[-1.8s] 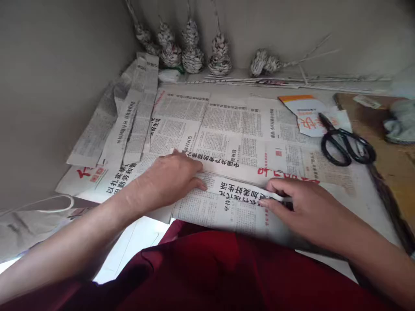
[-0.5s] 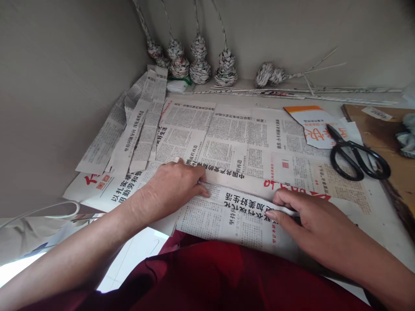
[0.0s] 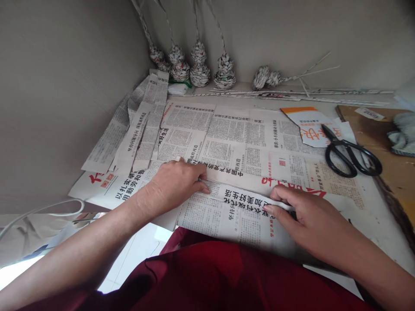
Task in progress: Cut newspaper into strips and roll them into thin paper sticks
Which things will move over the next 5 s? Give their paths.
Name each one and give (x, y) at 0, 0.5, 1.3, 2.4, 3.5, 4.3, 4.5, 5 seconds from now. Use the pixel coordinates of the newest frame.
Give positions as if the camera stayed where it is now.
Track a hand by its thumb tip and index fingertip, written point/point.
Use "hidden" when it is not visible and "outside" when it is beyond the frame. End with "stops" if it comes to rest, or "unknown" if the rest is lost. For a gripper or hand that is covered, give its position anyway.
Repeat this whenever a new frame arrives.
left hand: (209, 186)/(200, 181) (205, 184)/(197, 170) (192, 179)/(181, 155) (181, 184)/(181, 179) (194, 233)/(187, 189) (205, 234)/(197, 189) (208, 237)/(203, 191) (211, 233)/(216, 198)
right hand: (271, 205)/(275, 208) (271, 209)/(267, 189) (270, 214)/(259, 189) (270, 213)/(259, 188) (271, 213)/(260, 188) (270, 210)/(259, 187) (271, 208)/(260, 188) (271, 205)/(258, 187)

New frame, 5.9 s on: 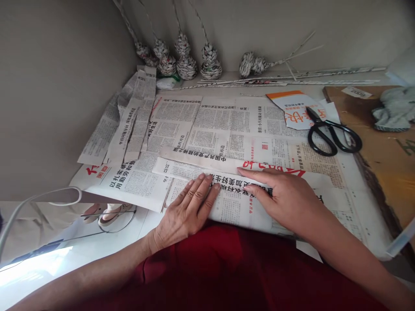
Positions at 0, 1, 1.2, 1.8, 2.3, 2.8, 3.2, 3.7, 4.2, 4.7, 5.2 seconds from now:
left hand: (203, 204)/(219, 188) (204, 202)/(218, 188) (205, 211)/(209, 186) (179, 212)/(163, 171) (202, 230)/(183, 177) (218, 227)/(218, 188) (221, 222)/(226, 191) (226, 227)/(229, 192) (237, 230)/(233, 191) (236, 223)/(243, 193) (228, 210)/(247, 194)
right hand: (251, 183)/(239, 170) (249, 184)/(239, 169) (249, 183)/(239, 169) (249, 184)/(239, 170) (250, 184)/(239, 170) (251, 184)/(239, 169) (251, 183)/(238, 168) (253, 183)/(237, 170) (253, 185)/(241, 169) (268, 188)/(279, 192) (271, 186)/(278, 190)

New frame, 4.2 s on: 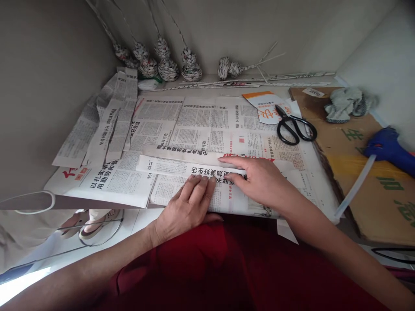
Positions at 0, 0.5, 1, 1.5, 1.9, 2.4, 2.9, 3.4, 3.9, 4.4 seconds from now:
left hand: (219, 215)/(214, 181) (218, 210)/(222, 181) (210, 198)/(225, 181) (211, 193)/(233, 183) (209, 192)/(237, 183) (222, 198)/(237, 183) (221, 196)/(246, 185) (228, 201)/(244, 186) (228, 199)/(250, 188) (230, 202)/(248, 187)
right hand: (230, 173)/(220, 160) (243, 174)/(253, 177) (246, 173)/(253, 176) (274, 173)/(284, 180) (277, 171)/(284, 177) (282, 172)/(286, 174) (287, 170)/(287, 171) (290, 173)/(286, 168) (290, 173)/(283, 166) (260, 213)/(255, 191)

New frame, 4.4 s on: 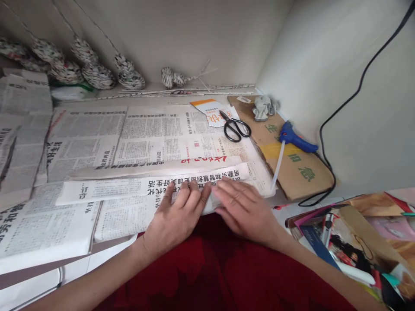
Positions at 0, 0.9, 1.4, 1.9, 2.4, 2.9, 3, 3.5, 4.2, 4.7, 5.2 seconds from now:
long folded newspaper strip with black headline: (164, 179) (163, 180) (164, 179) (164, 179) (165, 179) (164, 176) (164, 177) (164, 178) (163, 177) (164, 177) (152, 178)
left hand: (195, 205)/(208, 187) (195, 207)/(209, 186) (191, 209)/(207, 188) (176, 211)/(188, 189) (140, 227)/(134, 196) (139, 228)/(133, 193) (134, 214)/(133, 187) (139, 203)/(135, 173) (118, 203)/(138, 182) (120, 197)/(141, 178) (112, 186)/(119, 189)
right hand: (221, 207)/(213, 188) (224, 207)/(219, 183) (236, 204)/(244, 175) (207, 214)/(201, 186) (160, 235)/(159, 195) (229, 203)/(233, 172) (231, 202)/(236, 172) (220, 203)/(223, 176) (224, 192)/(223, 170) (226, 192)/(231, 168) (217, 171)/(229, 179)

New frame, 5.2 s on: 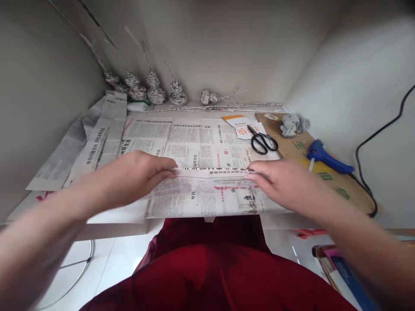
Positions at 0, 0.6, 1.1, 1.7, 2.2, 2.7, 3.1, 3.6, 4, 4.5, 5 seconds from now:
long folded newspaper strip with black headline: (198, 174) (198, 181) (196, 184) (197, 186) (200, 186) (207, 187) stops
left hand: (173, 174)/(174, 178) (182, 172)/(177, 178) (177, 178)/(175, 178) (140, 190)/(165, 176) (145, 190)/(167, 176) (196, 189)/(206, 181) (199, 186)/(204, 180) (185, 191)/(202, 180) stops
right hand: (248, 175)/(258, 184) (220, 181)/(228, 175) (238, 180)/(240, 184) (271, 192)/(264, 188) (235, 196)/(219, 183) (230, 193)/(221, 184) (220, 185)/(219, 189) (241, 189)/(225, 180) (241, 195)/(221, 189) stops

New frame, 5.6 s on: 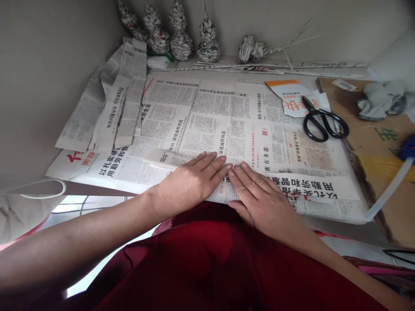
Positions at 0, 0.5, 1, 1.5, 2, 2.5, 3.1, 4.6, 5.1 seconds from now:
long folded newspaper strip with black headline: (239, 176) (226, 176) (223, 172) (220, 174) (224, 176) (232, 176) stops
left hand: (213, 179)/(230, 169) (175, 171)/(202, 162) (154, 167)/(181, 164) (148, 171)/(170, 166) (175, 188)/(188, 163) (193, 182)/(208, 169) (195, 185)/(211, 173) (192, 183)/(216, 172) (192, 182)/(215, 172)
right hand: (230, 200)/(229, 173) (230, 200)/(228, 173) (231, 202)/(221, 178) (230, 202)/(219, 178) (230, 200)/(220, 178) (230, 201)/(222, 178) (247, 188)/(235, 177) (248, 189)/(238, 178) (246, 192)/(237, 184)

